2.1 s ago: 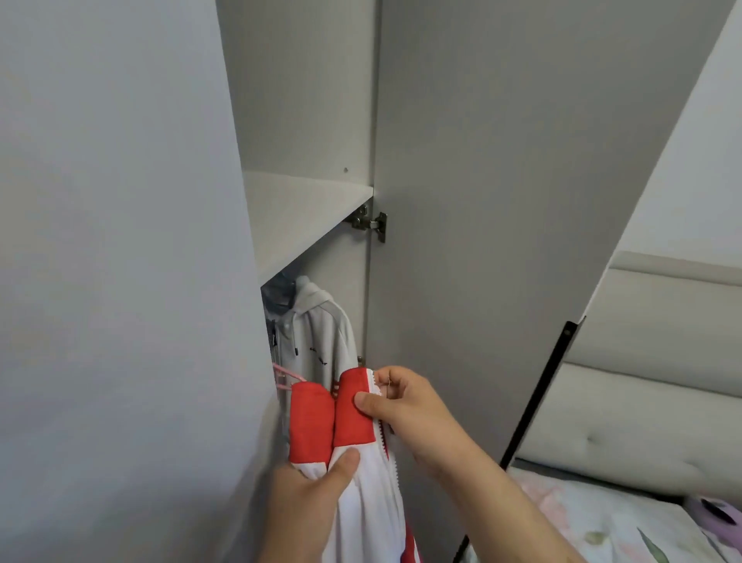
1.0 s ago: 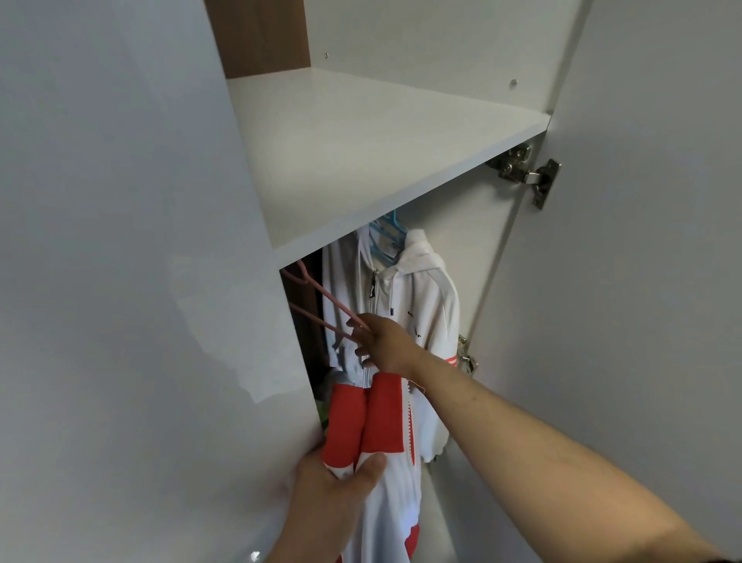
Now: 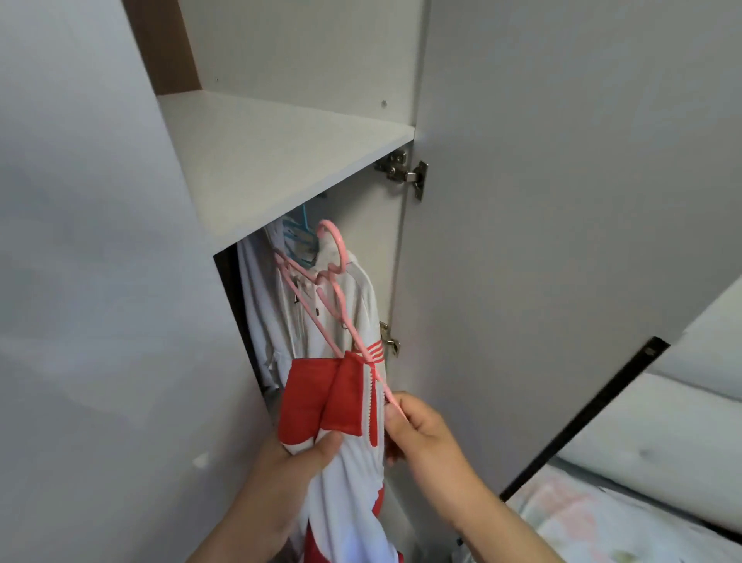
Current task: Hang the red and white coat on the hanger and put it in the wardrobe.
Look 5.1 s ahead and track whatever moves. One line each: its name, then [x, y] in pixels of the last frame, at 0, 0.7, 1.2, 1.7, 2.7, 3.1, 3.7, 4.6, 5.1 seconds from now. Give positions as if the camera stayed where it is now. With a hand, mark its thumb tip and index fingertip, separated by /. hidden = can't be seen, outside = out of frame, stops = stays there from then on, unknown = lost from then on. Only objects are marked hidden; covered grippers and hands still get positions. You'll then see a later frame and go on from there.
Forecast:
red and white zip coat: [345, 470] outside hidden hidden hidden outside outside outside outside
pink plastic hanger: [327, 308] [575, 544] hidden hidden hidden hidden hidden outside outside
left hand: [357, 455]/[338, 406] outside unknown
right hand: [380, 406]/[371, 425] outside unknown

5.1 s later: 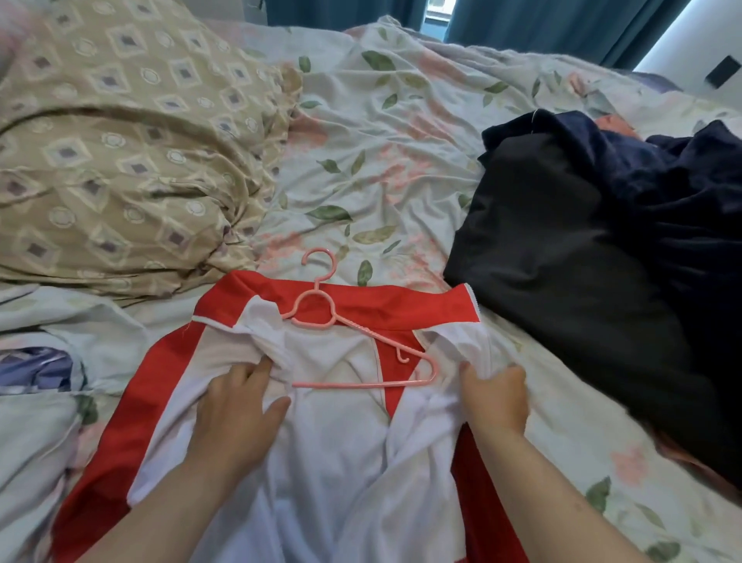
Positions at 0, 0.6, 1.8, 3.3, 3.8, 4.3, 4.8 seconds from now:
red and white zip coat: [325, 447] [298, 456] [290, 541] [306, 517] [303, 480] [303, 450] [308, 441]
left hand: [283, 401]/[265, 359] [270, 394]/[254, 358] outside [331, 497]/[256, 432] [324, 504]/[260, 440] [325, 388]/[285, 337] [323, 399]/[280, 340]
right hand: [466, 366]/[486, 371] [337, 337]/[327, 323] outside [327, 416]/[329, 426] [345, 341]/[344, 342] [340, 339]/[340, 343] [337, 331]/[340, 338]

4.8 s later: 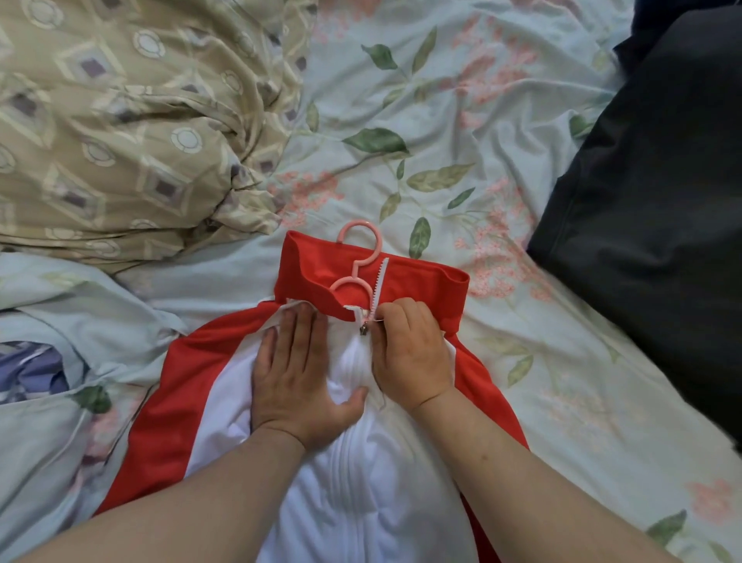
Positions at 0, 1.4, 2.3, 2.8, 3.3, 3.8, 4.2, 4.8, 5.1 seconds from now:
red and white zip coat: [342, 447] [347, 420] [348, 421] [343, 413] [342, 479] hidden hidden hidden hidden
pink plastic hanger: [352, 282] [352, 282] [358, 233] [356, 232] [367, 219] hidden hidden hidden hidden
right hand: [381, 316]/[383, 323] [376, 254]/[374, 262] [377, 235]/[384, 257] [360, 235]/[373, 245] [386, 233]/[403, 269] unknown

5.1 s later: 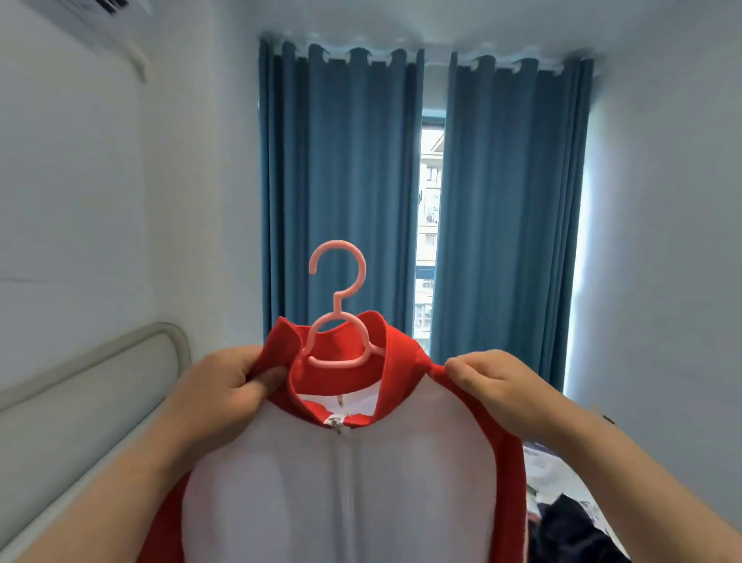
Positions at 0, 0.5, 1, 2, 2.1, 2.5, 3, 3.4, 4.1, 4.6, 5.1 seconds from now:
red and white zip coat: [342, 482] [377, 456] [384, 549] hidden hidden hidden hidden hidden hidden hidden hidden
pink plastic hanger: [339, 351] [362, 305] [402, 349] hidden hidden hidden hidden hidden hidden hidden hidden
left hand: [284, 368]/[285, 380] [274, 314]/[283, 337] [267, 363]/[267, 390] unknown
right hand: [440, 358]/[463, 393] [507, 348]/[514, 365] [440, 378]/[477, 381] unknown

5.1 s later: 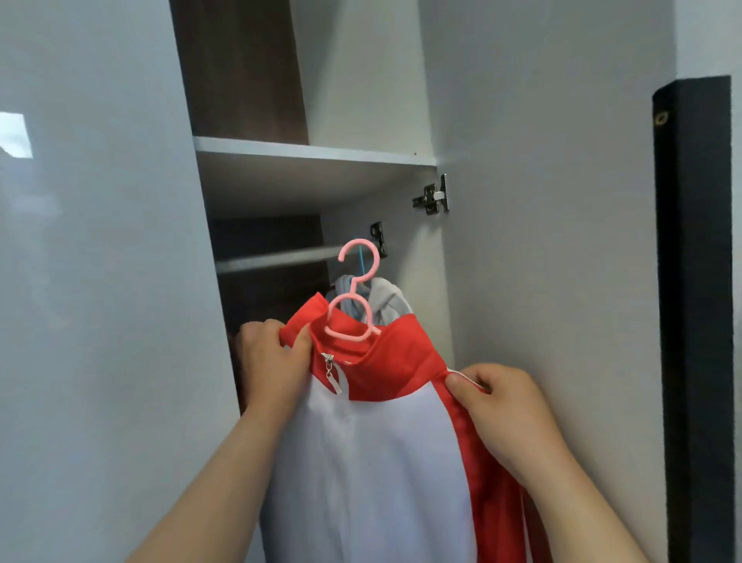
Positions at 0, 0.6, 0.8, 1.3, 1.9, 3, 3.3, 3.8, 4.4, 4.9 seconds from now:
red and white zip coat: [377, 447] [355, 365] [354, 351] [352, 349] [356, 357] [373, 427] [373, 427] [373, 427] hidden hidden
pink plastic hanger: [350, 323] [349, 285] [349, 275] [344, 270] [344, 287] [340, 279] [340, 279] [340, 279] hidden hidden
left hand: [304, 324]/[293, 353] [293, 247]/[286, 243] [297, 253]/[284, 245] [301, 253]/[295, 253] [302, 252]/[296, 255] [276, 445]/[267, 383] outside/[107, 513] outside unknown
right hand: [450, 375]/[468, 402] [412, 311]/[411, 330] [407, 307]/[405, 317] [394, 297]/[395, 306] [388, 317]/[391, 324] [365, 445]/[362, 394] [258, 525]/[253, 453] outside unknown

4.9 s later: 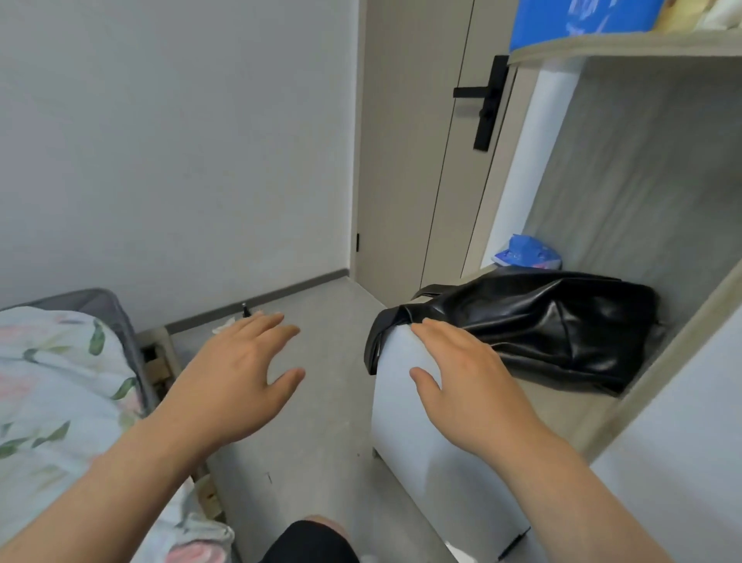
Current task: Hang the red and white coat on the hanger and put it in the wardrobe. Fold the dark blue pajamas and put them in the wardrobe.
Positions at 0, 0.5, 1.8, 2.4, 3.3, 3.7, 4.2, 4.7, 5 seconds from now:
left hand: [307, 362]/[301, 313] [319, 349]/[309, 326] outside unknown
right hand: [413, 364]/[409, 319] [398, 318]/[398, 296] [74, 119]/[46, 108] outside outside outside outside outside outside

